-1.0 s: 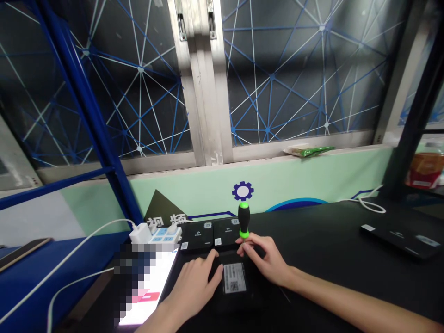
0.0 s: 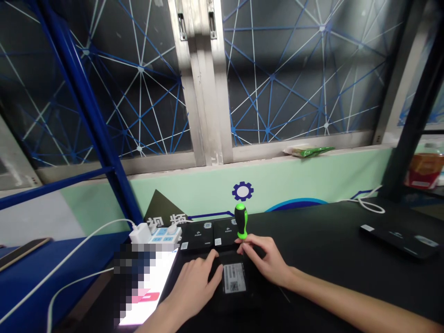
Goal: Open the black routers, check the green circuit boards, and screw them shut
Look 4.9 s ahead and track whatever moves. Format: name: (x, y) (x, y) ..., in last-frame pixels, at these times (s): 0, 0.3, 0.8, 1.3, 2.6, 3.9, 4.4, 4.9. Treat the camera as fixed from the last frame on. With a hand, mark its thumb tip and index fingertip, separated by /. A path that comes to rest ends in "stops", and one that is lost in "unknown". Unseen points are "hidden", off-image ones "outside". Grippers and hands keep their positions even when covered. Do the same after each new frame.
black router: (236, 281) (236, 280) (235, 281) (236, 281) (236, 282) (234, 273) stops
left hand: (220, 265)/(219, 259) (220, 264)/(219, 258) (220, 264)/(219, 258) (219, 264)/(219, 258) (220, 264)/(220, 258) (216, 269)/(204, 286) stops
right hand: (243, 247)/(240, 253) (241, 247)/(241, 249) (241, 248)/(240, 251) (242, 247)/(240, 251) (239, 249)/(240, 250) (245, 243)/(244, 243) (241, 245)/(242, 247) (242, 246)/(238, 245)

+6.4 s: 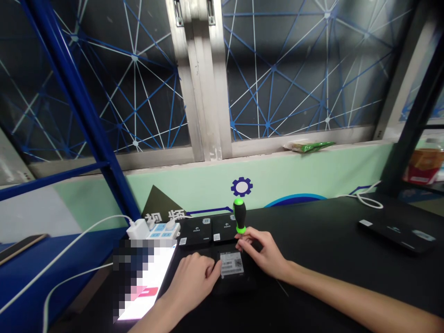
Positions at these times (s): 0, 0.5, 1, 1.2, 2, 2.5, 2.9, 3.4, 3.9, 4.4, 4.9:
bright green and black screwdriver: (241, 227) (239, 227) (238, 228) (239, 228) (248, 227) (241, 223) (256, 207) (266, 226) (270, 248) (269, 255) (268, 251)
left hand: (218, 261)/(203, 281) (218, 261)/(203, 280) (219, 261)/(202, 280) (219, 261)/(203, 280) (219, 261)/(203, 280) (219, 261)/(202, 281) (218, 261)/(203, 282) (219, 262)/(207, 276) (221, 265)/(204, 279) (220, 267)/(207, 279) (211, 254)/(207, 269)
right hand: (240, 242)/(238, 243) (238, 243)/(238, 245) (238, 243)/(239, 243) (240, 242)/(237, 245) (243, 238)/(245, 247) (246, 233)/(249, 245) (255, 220)/(251, 213) (263, 228)/(268, 236) (265, 244)/(277, 249) (253, 249)/(257, 245) (250, 308)/(234, 251)

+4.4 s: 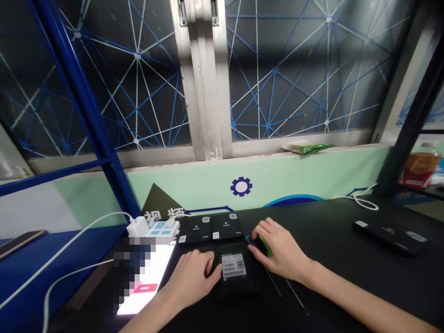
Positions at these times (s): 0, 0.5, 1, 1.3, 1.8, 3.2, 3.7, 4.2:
bright green and black screwdriver: (268, 252) (275, 260) (284, 270) (291, 278) stops
black router: (234, 270) (237, 269) (237, 264) (234, 260) (230, 268) (228, 273) (229, 272) (245, 230)
left hand: (218, 264)/(205, 275) (209, 251)/(206, 266) (206, 255)/(207, 264) (203, 258)/(207, 264) (214, 246)/(206, 264) (217, 257)/(197, 277) (213, 260)/(198, 276) (206, 260)/(201, 273)
right hand: (252, 247)/(255, 243) (248, 302)/(233, 248) (248, 292)/(236, 238) (249, 271)/(237, 245) (253, 286)/(245, 289) (244, 281)/(233, 261) (231, 319)/(224, 259) (252, 254)/(237, 219)

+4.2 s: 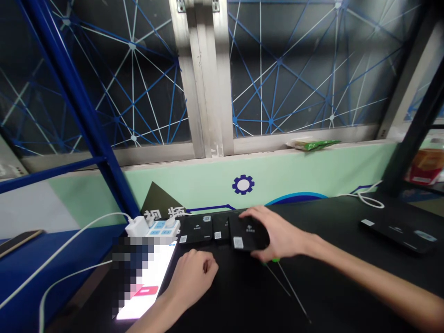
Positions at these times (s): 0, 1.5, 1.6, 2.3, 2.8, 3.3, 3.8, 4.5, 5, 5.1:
black router: (249, 232) (259, 217) stops
black router: (197, 229) (196, 245) (198, 258) (226, 268) (226, 268) (226, 268) (226, 269) (232, 269) stops
left hand: (208, 262)/(203, 276) (219, 287)/(218, 252) (221, 304)/(224, 264) outside/(232, 303) unknown
right hand: (257, 257)/(241, 220) (244, 256)/(233, 233) (246, 253)/(234, 233) (253, 250)/(246, 244) (254, 249)/(248, 243) (255, 251)/(247, 243) (253, 252)/(248, 243) (259, 250)/(250, 241) (257, 248)/(249, 240) (256, 248)/(249, 240)

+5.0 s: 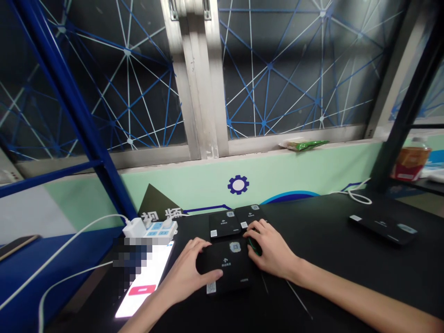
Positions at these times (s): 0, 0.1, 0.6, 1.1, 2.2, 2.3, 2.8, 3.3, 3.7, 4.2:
bright green and black screwdriver: (289, 283) (289, 283) (289, 283) (289, 283) (289, 283) (289, 283) (267, 251) (263, 235) (263, 216) (253, 221)
black router: (228, 265) (228, 266) (230, 264) (231, 252) (229, 266) stops
left hand: (221, 270)/(215, 248) (220, 269)/(214, 247) (219, 263)/(216, 242) (207, 238)/(214, 249) (219, 263)/(223, 249) (218, 263)/(223, 248) (217, 261)/(223, 244) (220, 281)/(222, 246) stops
right hand: (251, 246)/(244, 238) (251, 245)/(244, 238) (241, 260)/(235, 235) (242, 252)/(238, 225) (250, 300)/(236, 285) (249, 299)/(237, 286) (264, 245)/(278, 250) (256, 229)/(272, 238) (264, 213)/(258, 216) (253, 220)/(249, 221)

